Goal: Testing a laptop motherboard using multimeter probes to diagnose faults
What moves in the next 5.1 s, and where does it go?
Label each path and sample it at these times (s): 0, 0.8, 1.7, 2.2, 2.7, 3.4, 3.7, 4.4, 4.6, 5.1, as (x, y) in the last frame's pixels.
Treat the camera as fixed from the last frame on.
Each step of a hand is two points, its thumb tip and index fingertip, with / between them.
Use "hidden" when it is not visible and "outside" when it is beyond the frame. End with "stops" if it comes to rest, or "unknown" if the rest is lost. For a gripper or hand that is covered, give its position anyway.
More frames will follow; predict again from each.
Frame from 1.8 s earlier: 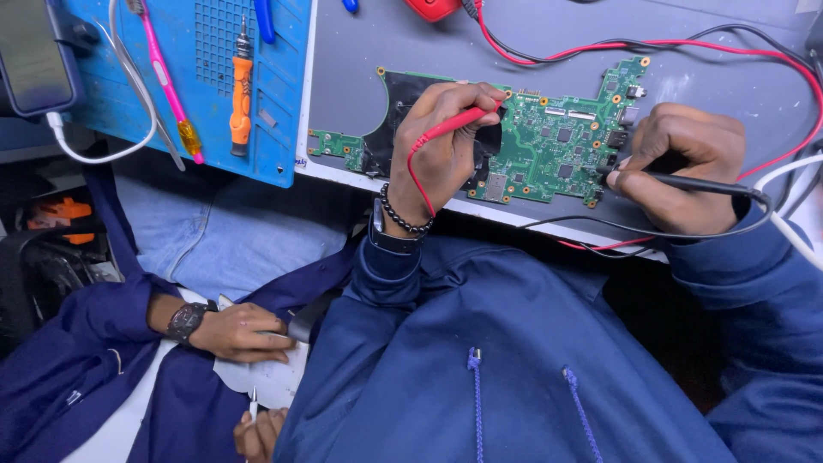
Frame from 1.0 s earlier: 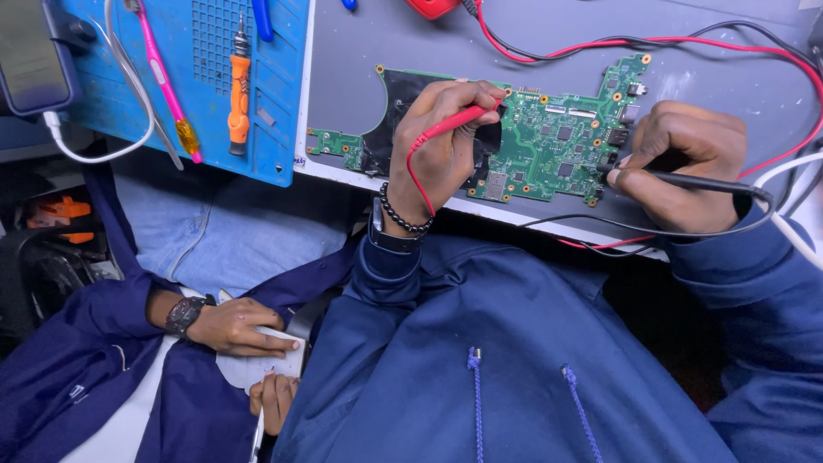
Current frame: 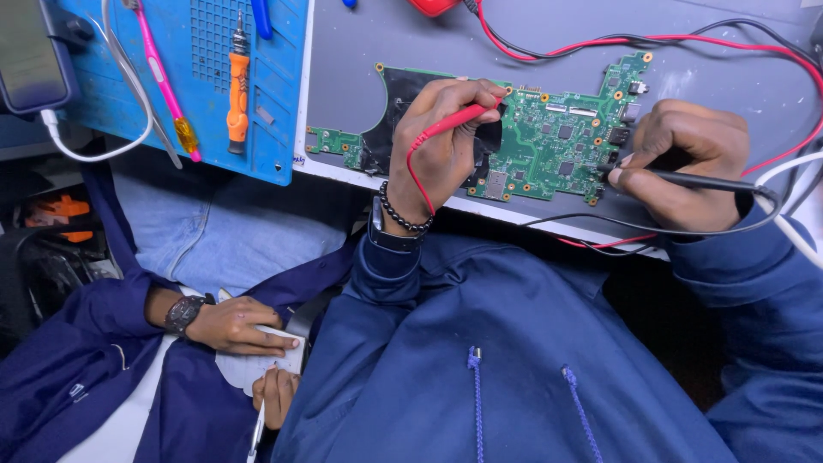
black multimeter probe: (685, 180) (630, 193) (632, 193) (638, 188) (637, 189) (637, 188) (637, 187) (637, 188) stops
right hand: (605, 161)/(640, 174) (569, 182)/(592, 182) (566, 177)/(595, 184) (570, 171)/(599, 176) (571, 170)/(603, 178) (568, 170)/(602, 178) (568, 172)/(601, 178) (568, 172)/(601, 178) (569, 170)/(600, 177) (568, 180)/(600, 188)

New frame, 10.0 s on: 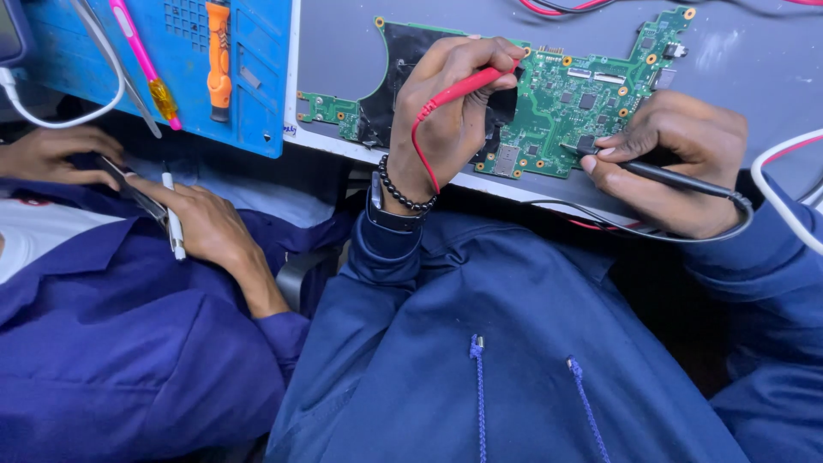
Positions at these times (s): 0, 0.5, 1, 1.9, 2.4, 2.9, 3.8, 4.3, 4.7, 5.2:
red multimeter probe: (467, 85) (467, 85) (467, 85) (467, 87) (467, 88) (465, 89) (467, 89) (468, 105) (386, 184) (440, 354)
black multimeter probe: (656, 172) (656, 174) (657, 175) (656, 175) (656, 175) (655, 176) (659, 177) (681, 163) (600, 176) (558, 167)
left hand: (495, 66)/(511, 74) (496, 67)/(512, 72) (495, 66)/(511, 74) (496, 67)/(509, 72) (495, 67)/(511, 75) (498, 69)/(508, 73) (502, 68)/(513, 72) (503, 82)/(518, 87) (416, 146)/(416, 151) (499, 394)/(496, 364)
right hand: (583, 159)/(615, 163) (582, 161)/(615, 165) (583, 163)/(616, 166) (582, 162)/(615, 166) (582, 163)/(616, 167) (582, 161)/(615, 166) (583, 163)/(616, 166) (601, 153)/(620, 143) (557, 223)/(568, 178) (518, 209)/(527, 164)

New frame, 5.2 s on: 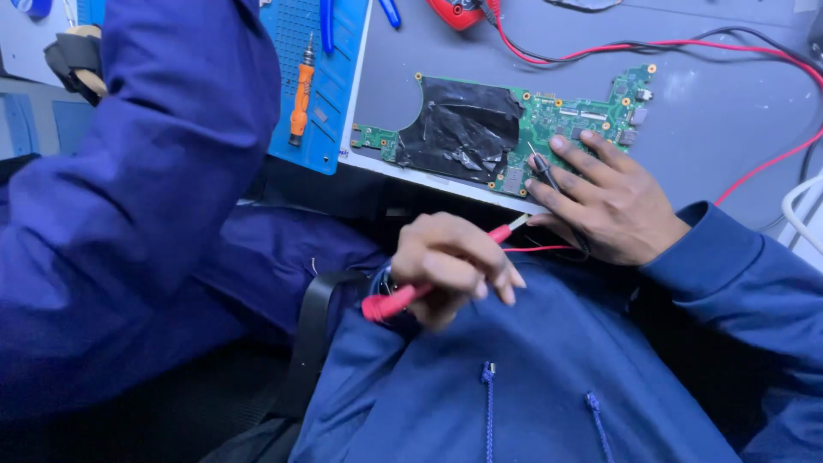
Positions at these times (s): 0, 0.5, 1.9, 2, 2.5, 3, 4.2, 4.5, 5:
red multimeter probe: (437, 275) (417, 420) (472, 134) (475, 130) (486, 123) (474, 119) (473, 117) (468, 117) (436, 108)
black multimeter probe: (556, 188) (558, 187) (548, 187) (548, 183) (551, 180) (551, 186) (570, 140) (545, 124) (524, 141)
left hand: (473, 295)/(480, 297) (475, 316)/(544, 306) (538, 139)/(507, 119) (533, 130)/(507, 112) (515, 118)/(518, 116) (485, 122)/(508, 120) (508, 123)/(497, 129) (505, 119)/(502, 117) (459, 118)/(465, 99)
right hand: (524, 222)/(531, 185) (530, 207)/(532, 183) (538, 205)/(527, 188) (535, 204)/(527, 187) (539, 199)/(530, 183) (541, 201)/(532, 187) (545, 135)/(534, 106) (534, 127)/(518, 114) (537, 157)/(513, 145)

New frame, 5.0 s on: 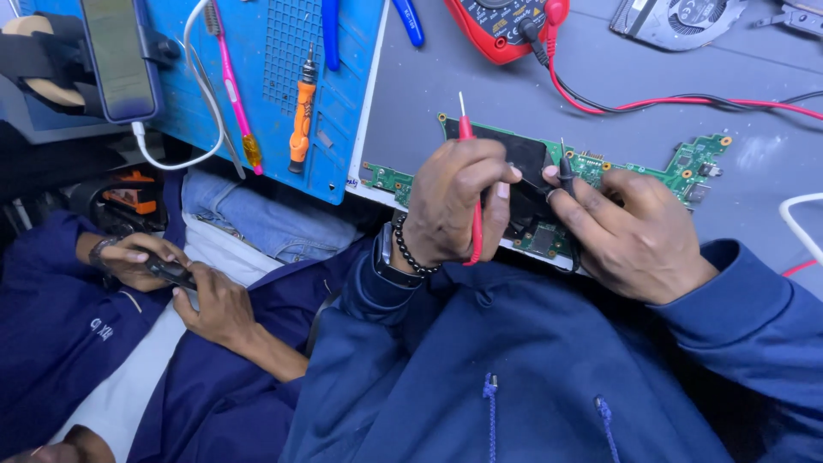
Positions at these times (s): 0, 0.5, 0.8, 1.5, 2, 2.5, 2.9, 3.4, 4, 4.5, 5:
red multimeter probe: (472, 174) (479, 153) (488, 160) (489, 171) (431, 166) (417, 138) (379, 115) (380, 120) (381, 122) (374, 129) (383, 132)
black multimeter probe: (570, 193) (563, 202) (561, 206) (560, 208) (560, 207) (593, 202) (654, 152) (648, 162) (654, 160) (636, 158) (636, 167)
left hand: (499, 185)/(509, 169) (502, 182)/(440, 69) (518, 155)/(522, 135) (506, 175)/(516, 175) (462, 172)/(439, 139) (441, 137)/(424, 130) (396, 116)/(374, 105) (399, 118)/(392, 94) (397, 122)/(391, 117) (401, 133)/(388, 90) (411, 134)/(414, 121)
right hand: (584, 217)/(555, 194) (568, 217)/(549, 202) (565, 221)/(548, 206) (559, 218)/(550, 208) (562, 216)/(549, 210) (568, 212)/(571, 196) (663, 158)/(617, 116) (635, 171)/(611, 152) (606, 155)/(620, 140) (601, 152)/(616, 141) (582, 158)/(601, 151)

